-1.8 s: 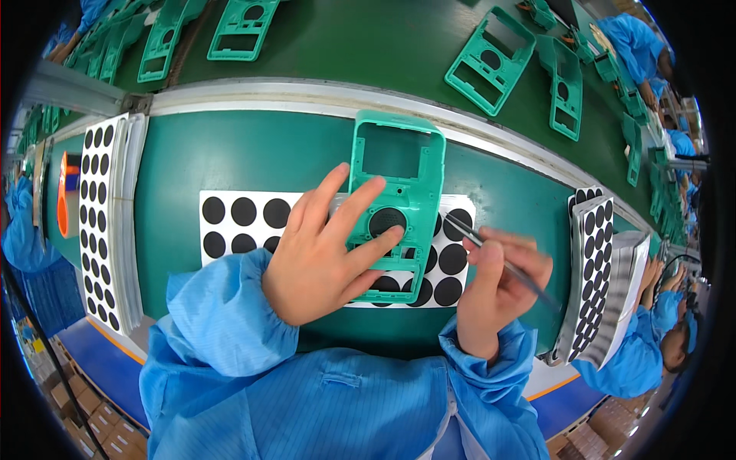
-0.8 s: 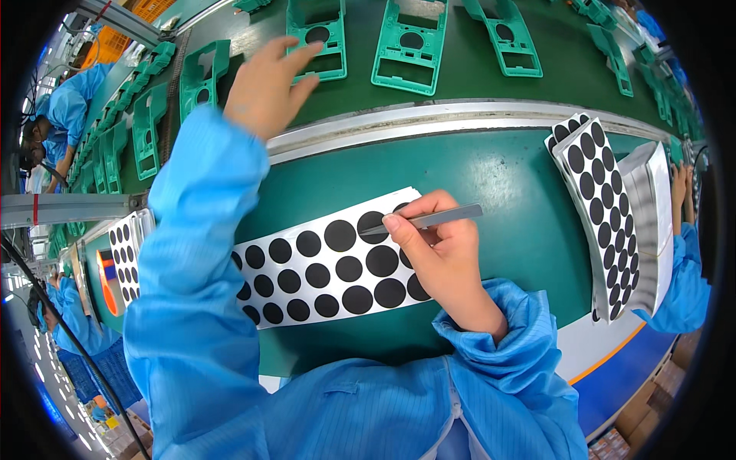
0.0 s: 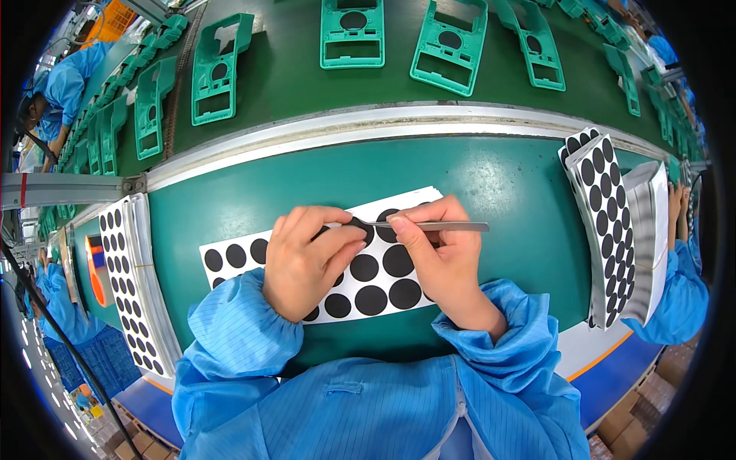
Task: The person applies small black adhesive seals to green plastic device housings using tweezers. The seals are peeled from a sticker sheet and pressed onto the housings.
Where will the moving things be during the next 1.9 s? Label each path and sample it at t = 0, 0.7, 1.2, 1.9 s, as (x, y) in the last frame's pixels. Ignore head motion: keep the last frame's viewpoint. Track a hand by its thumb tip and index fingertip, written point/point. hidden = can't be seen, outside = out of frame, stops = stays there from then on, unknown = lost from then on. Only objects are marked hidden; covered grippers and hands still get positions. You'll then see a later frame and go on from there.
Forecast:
metal tweezers: (423, 227) (445, 252) (464, 237) (460, 235)
green plastic housing: (151, 112) (151, 112) (157, 98) (294, 199)
black ring seal: (359, 233) (356, 243) (362, 264) (371, 272)
left hand: (353, 248)/(358, 233) (359, 269)/(362, 226) (162, 110)/(152, 91) (253, 233)/(268, 192)
right hand: (396, 223)/(401, 221) (412, 252)/(422, 248) (447, 232)/(458, 228) (460, 223)/(460, 226)

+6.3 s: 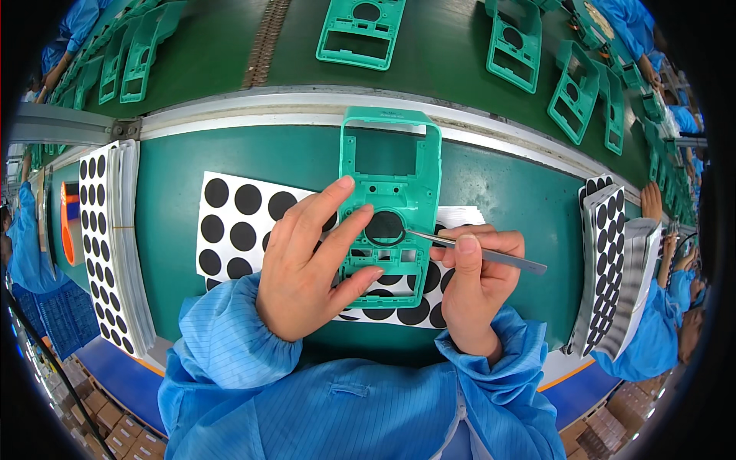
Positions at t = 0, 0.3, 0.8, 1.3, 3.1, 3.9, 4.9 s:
metal tweezers: (477, 252) (479, 249) (478, 250) (492, 249) (471, 246) (474, 253) (471, 254)
black ring seal: (385, 228) (387, 227) (385, 227) (400, 228) (382, 227) stops
left hand: (368, 273)/(364, 213) (369, 274)/(365, 215) (369, 274)/(365, 216) (367, 274)/(363, 216) (361, 275)/(362, 221) (355, 272)/(364, 243) (352, 272)/(361, 243)
right hand: (465, 242)/(477, 238) (466, 242)/(480, 237) (460, 243)/(476, 238) (487, 240)/(495, 237) (463, 237)/(475, 232) (449, 246)/(469, 236) (443, 249)/(466, 239)

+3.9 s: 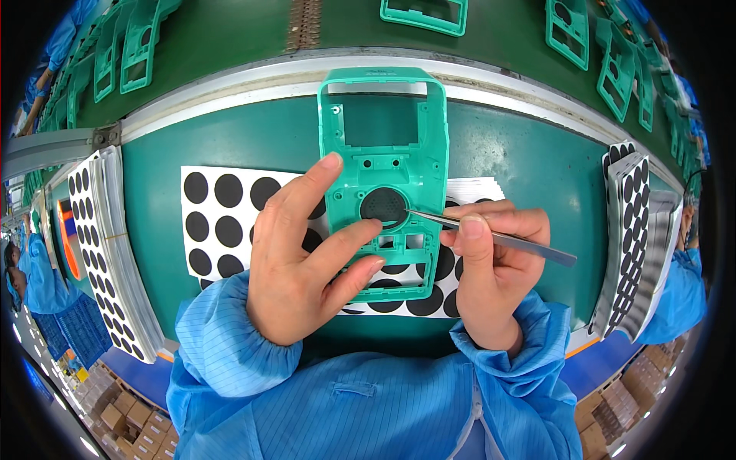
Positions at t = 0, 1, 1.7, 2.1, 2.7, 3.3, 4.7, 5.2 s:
metal tweezers: (495, 237) (492, 238) (492, 238) (488, 245) (501, 240) (494, 248) (495, 221) (496, 221)
black ring seal: (385, 208) (384, 207) (385, 206) (383, 211) (382, 208) (371, 246) (386, 209) (386, 208)
right hand: (465, 228)/(489, 216) (458, 232)/(485, 220) (458, 230)/(485, 220) (469, 241)/(493, 228) (470, 233)/(502, 221) (488, 238)/(506, 232) (489, 210)/(506, 204) (486, 210)/(503, 205)

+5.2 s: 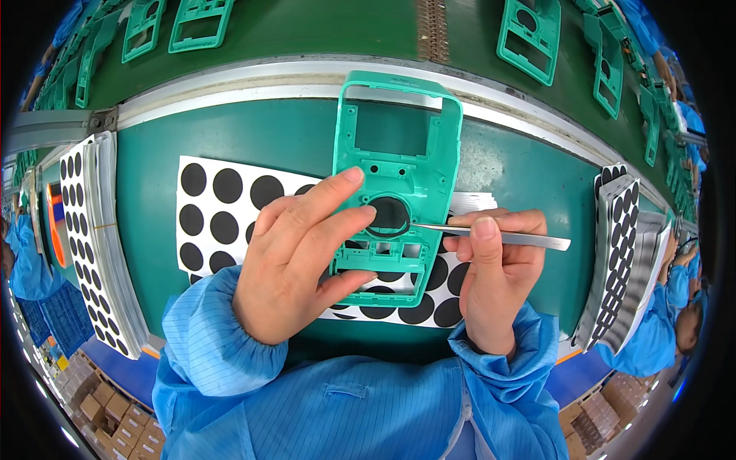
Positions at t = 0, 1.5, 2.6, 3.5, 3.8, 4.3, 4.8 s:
metal tweezers: (492, 235) (489, 264) (462, 291) (560, 236) (523, 238) (467, 288) (459, 333)
green plastic housing: (392, 194) (393, 195) (392, 198) outside outside stops
black ring seal: (388, 216) (389, 215) (391, 216) outside outside hidden hidden
left hand: (354, 278)/(363, 215) (357, 281)/(370, 234) (355, 259)/(402, 226) outside (433, 71)/(472, 35) (367, 311)/(385, 301) (373, 305)/(384, 287)
right hand: (484, 224)/(500, 219) (442, 246)/(474, 241) (421, 260)/(440, 258) (542, 219)/(556, 215) (501, 232)/(514, 222) (427, 294)/(438, 281) (407, 327)/(434, 322)

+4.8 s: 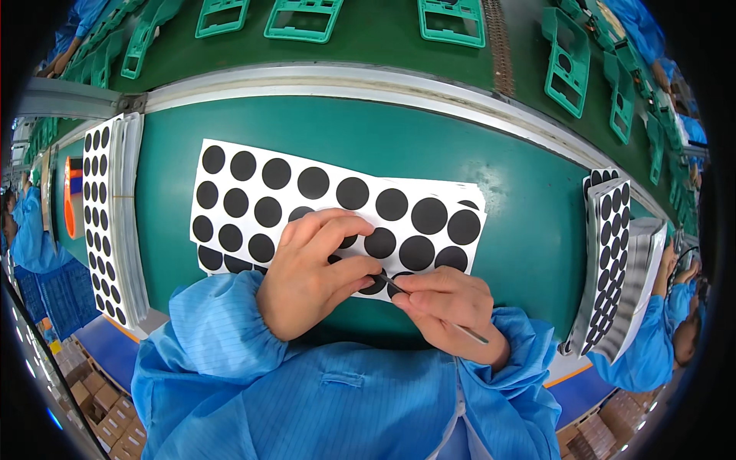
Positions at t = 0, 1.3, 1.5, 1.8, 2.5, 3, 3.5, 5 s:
metal tweezers: (439, 312) (526, 238) (508, 242) (486, 264) (460, 264) (457, 263) (455, 258) (434, 263)
green plastic housing: (305, 14) (356, 67) (362, 183) (375, 191) (375, 190) (373, 189) (374, 188) (368, 188)
black ring seal: (370, 278) (437, 227) (407, 237) (386, 213) (365, 202) (362, 201) (363, 202) (351, 201)
left hand: (361, 286)/(371, 267) (305, 59)/(335, 31) (314, 192)/(339, 143) (346, 240)/(338, 165) (342, 261)/(346, 184) (342, 262)/(346, 185) (343, 262)/(354, 220) (347, 262)/(354, 222)
right hand: (391, 305)/(415, 297) (538, 224)/(537, 228) (514, 228)/(519, 230) (454, 245)/(488, 244) (424, 244)/(460, 243) (420, 246)/(454, 243) (416, 242)/(448, 237) (393, 251)/(407, 245)

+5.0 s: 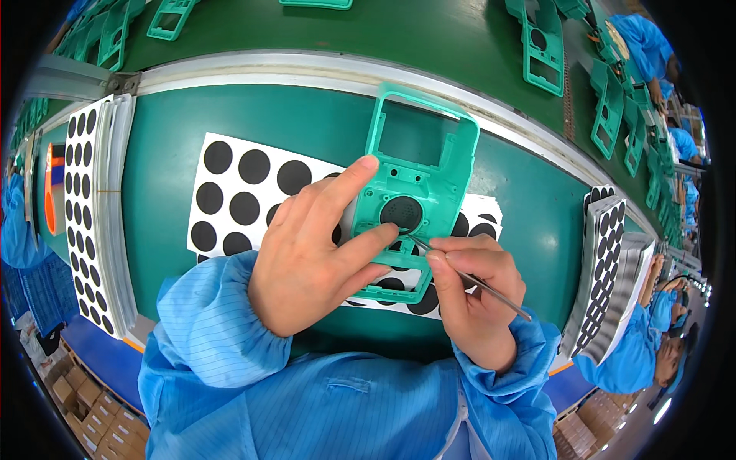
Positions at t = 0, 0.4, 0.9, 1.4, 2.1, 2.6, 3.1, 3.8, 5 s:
metal tweezers: (469, 277) (536, 233) (511, 216) (475, 211) (498, 183) (473, 212) (452, 224) (437, 248) (506, 207)
green plastic housing: (408, 198) (408, 199) (450, 85) outside outside stops
black ring seal: (401, 215) hidden hidden hidden outside stops
black ring seal: hidden hidden hidden hidden hidden (370, 224) (370, 224) (360, 225) (396, 190)
left hand: (373, 271)/(386, 231) (390, 243)/(414, 220) (411, 170)/(445, 123) (421, 25)/(448, 10) (354, 231)/(399, 139) (324, 272)/(363, 200) (358, 244)/(369, 229) (352, 231)/(362, 215) (215, 17)/outside
right hand: (426, 263)/(445, 259) (542, 218)/(536, 220) (513, 203)/(506, 208) (463, 203)/(466, 205) (493, 167)/(487, 170) (445, 204)/(454, 203) (420, 216)/(428, 212) (400, 237)/(404, 233) (501, 191)/(497, 199)

